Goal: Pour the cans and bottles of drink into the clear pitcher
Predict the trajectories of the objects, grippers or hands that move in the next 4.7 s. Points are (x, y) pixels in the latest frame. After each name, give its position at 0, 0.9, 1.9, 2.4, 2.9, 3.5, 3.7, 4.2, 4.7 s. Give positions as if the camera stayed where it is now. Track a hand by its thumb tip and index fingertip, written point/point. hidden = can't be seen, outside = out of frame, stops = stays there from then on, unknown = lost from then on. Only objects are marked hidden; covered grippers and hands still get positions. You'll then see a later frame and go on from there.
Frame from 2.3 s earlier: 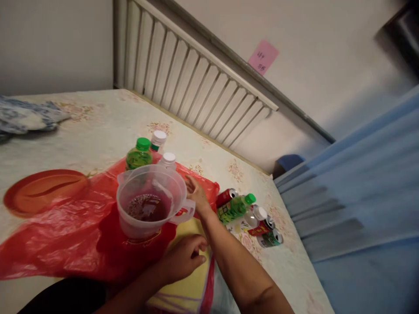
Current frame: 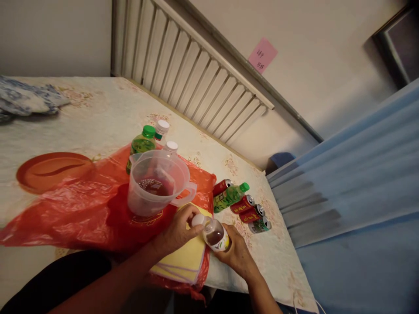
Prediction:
clear bottle with white and yellow label: (215, 235) (210, 174) (201, 162) (200, 165) (223, 205) (215, 229) (214, 229) (213, 230) (219, 208)
white bottle cap: (198, 222) (194, 225) (194, 225) (193, 225) (197, 220) (200, 219) (200, 219) (202, 217) (221, 190)
left hand: (201, 224)/(198, 221) (200, 227)/(193, 226) (199, 227)/(195, 226) (199, 228)/(196, 226) (200, 224)/(200, 219) (202, 223)/(203, 216) (202, 224)/(203, 217) (204, 223)/(205, 211) (200, 222)/(202, 214)
right hand: (216, 245)/(215, 229) (222, 184)/(215, 163) (221, 160)/(205, 146) (214, 170)/(203, 151) (225, 218)/(225, 198) (219, 240)/(217, 223) (217, 240)/(215, 223) (213, 242)/(213, 222) (214, 218)/(218, 203)

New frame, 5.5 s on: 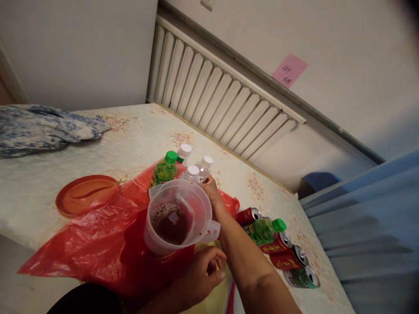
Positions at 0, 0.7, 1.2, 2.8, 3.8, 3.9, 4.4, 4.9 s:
slim green tea bottle: (261, 232) (261, 232) (262, 236) hidden (236, 204) (234, 205) (228, 206) (228, 206)
green bottle cap: (279, 225) (279, 225) (279, 224) (221, 270) (218, 273) stops
left hand: (221, 277)/(226, 263) (224, 274)/(227, 265) (224, 277)/(227, 267) (219, 268)/(221, 262) (217, 270)/(221, 263) stops
right hand: (195, 182)/(198, 174) (211, 216)/(217, 201) (250, 238)/(261, 237) unknown

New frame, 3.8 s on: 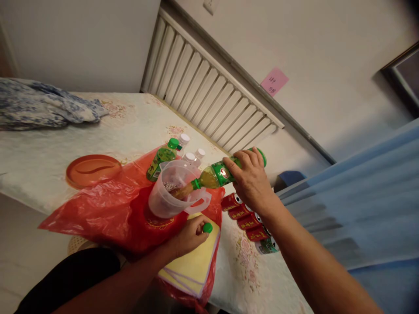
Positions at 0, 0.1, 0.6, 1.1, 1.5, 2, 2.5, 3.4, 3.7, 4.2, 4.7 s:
slim green tea bottle: (225, 172) (224, 171) (220, 170) (219, 172) (221, 179) (234, 221) (225, 238) stops
left hand: (205, 234)/(208, 229) (205, 234)/(209, 229) (204, 235)/(208, 229) (205, 234)/(209, 230) (206, 234)/(209, 230) (208, 231)/(210, 225) (209, 231)/(211, 223) (210, 230)/(213, 225) (207, 229)/(214, 222) (208, 226)/(213, 220) (209, 227)/(212, 219)
right hand: (234, 172)/(222, 161) (232, 169)/(220, 160) (228, 168)/(217, 160) (229, 172)/(218, 161) (231, 185)/(223, 167) (234, 230)/(233, 213) (227, 247)/(225, 231) (226, 247)/(225, 232) (227, 246)/(226, 232) (226, 246)/(225, 230) (224, 247)/(223, 233)

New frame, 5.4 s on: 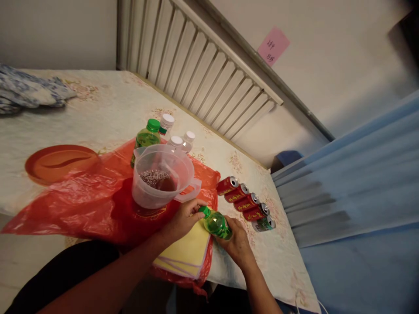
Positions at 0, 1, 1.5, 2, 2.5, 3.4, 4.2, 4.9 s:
slim green tea bottle: (219, 225) (223, 218) (211, 179) (194, 163) stops
green bottle cap: (204, 211) (213, 202) (219, 162) (202, 152) (200, 150) stops
teal drink can: (264, 224) (264, 224) (264, 224) (264, 224) (264, 224) (267, 222) (262, 230) (232, 178)
left hand: (203, 214)/(206, 207) (203, 213)/(204, 203) (202, 223)/(205, 215) (200, 227)/(204, 219) (200, 227)/(204, 220) (206, 225)/(207, 220) (206, 226)/(208, 221) (203, 231)/(207, 224)
right hand: (218, 233)/(219, 220) (221, 227)/(222, 215) (205, 187)/(207, 176) (183, 173)/(188, 163) (183, 175)/(190, 162) (263, 224)/(271, 218) (255, 230)/(261, 228) (226, 185)/(233, 166)

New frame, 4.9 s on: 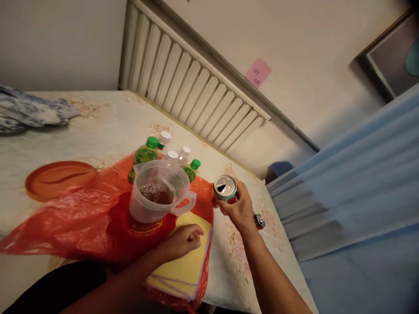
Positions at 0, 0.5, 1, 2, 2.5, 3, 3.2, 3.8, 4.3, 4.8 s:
teal drink can: (225, 190) (195, 175) (192, 172) (184, 172) (183, 174) (210, 172) (214, 178) (197, 177) (193, 175) (193, 175)
left hand: (199, 245)/(203, 238) (197, 246)/(202, 238) (198, 246)/(202, 239) (197, 246)/(202, 238) (197, 245)/(202, 238) (197, 245)/(201, 238) (197, 245)/(201, 238) (194, 246)/(200, 238) (192, 243)/(198, 236) (192, 242)/(197, 244)
right hand: (220, 197)/(226, 179) (204, 182)/(195, 161) (202, 173)/(187, 159) (192, 172)/(177, 164) (190, 173)/(175, 165) (206, 181)/(209, 163) (210, 183)/(214, 177) (189, 181)/(194, 173) (200, 198)/(206, 187) (237, 259)/(233, 251)

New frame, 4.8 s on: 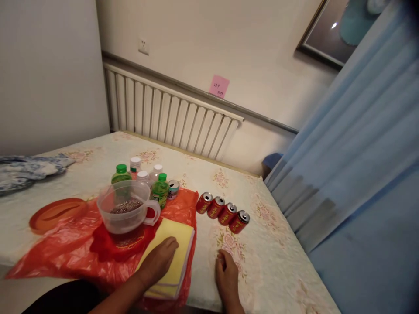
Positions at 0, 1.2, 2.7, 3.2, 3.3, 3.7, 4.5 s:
red can with black top band: (239, 222) (241, 223) (156, 191) (146, 188) (145, 188) (143, 187) (140, 189)
left hand: (172, 250)/(180, 252) (169, 249)/(172, 249) (168, 258)/(173, 253) stops
right hand: (221, 259)/(218, 253) (236, 226)/(242, 217) (170, 194)/(161, 177) (158, 183)/(148, 175) (157, 182)/(147, 175) (152, 181)/(142, 175) (147, 184)/(138, 178)

